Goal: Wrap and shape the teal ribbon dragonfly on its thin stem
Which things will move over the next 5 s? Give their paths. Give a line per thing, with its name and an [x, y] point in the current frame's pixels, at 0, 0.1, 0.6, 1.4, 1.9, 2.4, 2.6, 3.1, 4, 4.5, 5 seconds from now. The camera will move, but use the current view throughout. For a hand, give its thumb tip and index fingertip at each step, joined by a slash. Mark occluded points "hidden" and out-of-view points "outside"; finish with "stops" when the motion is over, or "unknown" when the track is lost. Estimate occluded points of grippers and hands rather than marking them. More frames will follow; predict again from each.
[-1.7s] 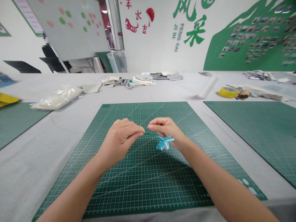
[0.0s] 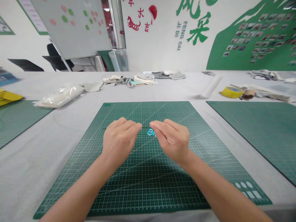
teal ribbon dragonfly on a thin stem: [151, 132] [153, 134] [160, 142] [155, 116] [150, 113] [155, 122] [151, 134] [159, 143] [160, 124] [149, 112] [154, 122]
left hand: [138, 129]/[142, 128] [140, 130]/[143, 130] [143, 134]/[147, 135] [134, 122]/[136, 123] [130, 120]/[132, 120] [135, 124]/[137, 124] [140, 129]/[141, 128] [144, 134]/[146, 137] [138, 125]/[140, 126] [130, 119]/[132, 122] [134, 124]/[137, 124]
right hand: [155, 127]/[149, 126] [156, 125]/[150, 125] [155, 119]/[153, 122] [142, 132]/[145, 134] [139, 138]/[137, 143] [150, 134]/[145, 133] [153, 129]/[149, 128] [157, 120]/[152, 122] [144, 132]/[146, 135] [140, 137]/[138, 141] [147, 136]/[142, 137]

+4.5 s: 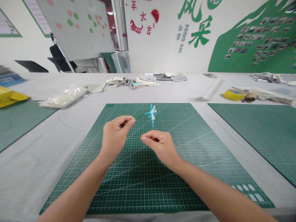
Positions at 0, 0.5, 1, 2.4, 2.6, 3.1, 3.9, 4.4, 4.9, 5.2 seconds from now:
teal ribbon dragonfly on a thin stem: [152, 113] [157, 123] [157, 138] [152, 112] [153, 114] [158, 123] [163, 143] [166, 143] [154, 114] [150, 112]
left hand: [133, 120]/[136, 122] [138, 125]/[140, 125] [147, 133]/[147, 134] [135, 121]/[137, 123] [135, 122]/[137, 124] [140, 127]/[142, 127] [147, 136]/[150, 137] [147, 134]/[150, 135] [137, 122]/[139, 124] [135, 121]/[136, 124]
right hand: [143, 137]/[141, 142] [150, 137]/[145, 137] [158, 127]/[154, 128] [144, 136]/[145, 141] [148, 136]/[144, 141] [154, 134]/[149, 135] [158, 122]/[155, 124] [154, 127]/[155, 128] [146, 133]/[150, 136] [145, 134]/[146, 140]

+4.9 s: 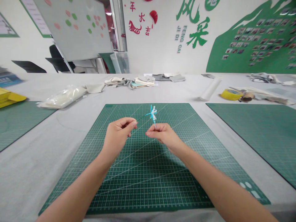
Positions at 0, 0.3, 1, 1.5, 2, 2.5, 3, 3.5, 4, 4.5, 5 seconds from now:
teal ribbon dragonfly on a thin stem: [153, 114] [149, 112] [154, 123] [159, 138] [167, 147] [155, 114] [152, 114] [154, 121] [157, 136] [164, 146] [163, 123]
left hand: [137, 122]/[138, 124] [134, 121]/[135, 124] [138, 126]/[140, 127] [145, 134]/[146, 136] [148, 138]/[151, 141] [138, 123]/[140, 125] [135, 122]/[137, 125] [137, 125]/[139, 127] [145, 134]/[146, 136] [148, 139]/[150, 141] [142, 127]/[143, 129]
right hand: [145, 133]/[149, 136] [144, 134]/[146, 139] [149, 135]/[144, 138] [157, 123]/[154, 125] [154, 125]/[155, 128] [146, 133]/[148, 136] [146, 135]/[143, 140] [150, 134]/[146, 136] [156, 125]/[152, 127] [154, 124]/[154, 128] [151, 128]/[153, 131]

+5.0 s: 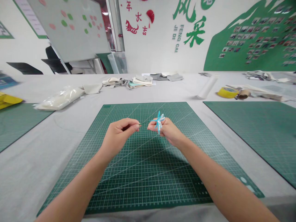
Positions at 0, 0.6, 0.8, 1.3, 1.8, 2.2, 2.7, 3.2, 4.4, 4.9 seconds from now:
teal ribbon dragonfly on a thin stem: [159, 122] [146, 110] [147, 112] [154, 122] [156, 139] [160, 144] [161, 142] [153, 132] [117, 97] [140, 105]
left hand: [139, 126]/[140, 128] [132, 120]/[132, 122] [131, 121]/[133, 123] [137, 127]/[139, 128] [144, 135]/[145, 138] [145, 138]/[147, 141] [145, 138]/[148, 140] [137, 132]/[144, 132] [113, 114]/[113, 111] [133, 123]/[134, 118]
right hand: [148, 127]/[150, 130] [142, 132]/[142, 137] [143, 133]/[141, 138] [148, 131]/[144, 134] [153, 123]/[150, 126] [151, 124]/[152, 128] [150, 127]/[151, 130] [152, 125]/[155, 128] [171, 113]/[171, 119] [148, 123]/[145, 116]

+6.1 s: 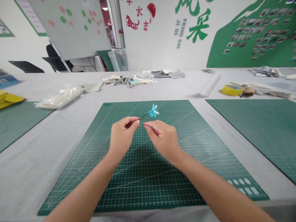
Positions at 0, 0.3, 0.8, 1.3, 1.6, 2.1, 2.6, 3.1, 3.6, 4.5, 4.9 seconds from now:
teal ribbon dragonfly on a thin stem: [153, 112] [153, 111] [153, 113] [149, 120] [153, 128] [160, 133] [164, 141] [159, 125] [146, 108] [155, 131] [161, 137]
left hand: [140, 122]/[141, 120] [141, 122]/[142, 120] [139, 122]/[141, 121] [139, 124]/[143, 123] [139, 124]/[145, 125] [143, 127]/[147, 128] [146, 130]/[149, 133] [140, 123]/[144, 122] [134, 118]/[134, 116] [143, 127]/[146, 129] [146, 131]/[149, 133]
right hand: [147, 126]/[141, 127] [148, 126]/[142, 126] [148, 127]/[144, 128] [151, 122]/[148, 123] [151, 121]/[149, 122] [151, 123]/[151, 124] [150, 126]/[152, 127] [147, 126]/[149, 128] [143, 129]/[143, 133] [153, 121]/[149, 123] [154, 118]/[151, 120]

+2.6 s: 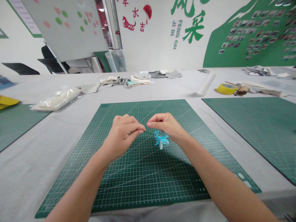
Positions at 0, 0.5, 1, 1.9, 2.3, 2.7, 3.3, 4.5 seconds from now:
teal ribbon dragonfly on a thin stem: [160, 139] [156, 124] [142, 108] [152, 130] [157, 136] [161, 138] [148, 112] [150, 128]
left hand: [142, 129]/[145, 132] [136, 122]/[140, 122] [130, 118]/[131, 116] [139, 127]/[143, 128] [142, 130]/[146, 132] [142, 131]/[147, 131] [134, 120]/[135, 118] [139, 126]/[142, 127]
right hand: [147, 125]/[148, 126] [144, 125]/[146, 127] [140, 128]/[140, 132] [150, 120]/[146, 122] [150, 117]/[148, 119] [147, 122]/[148, 125] [140, 129]/[140, 131] [149, 122]/[144, 124]

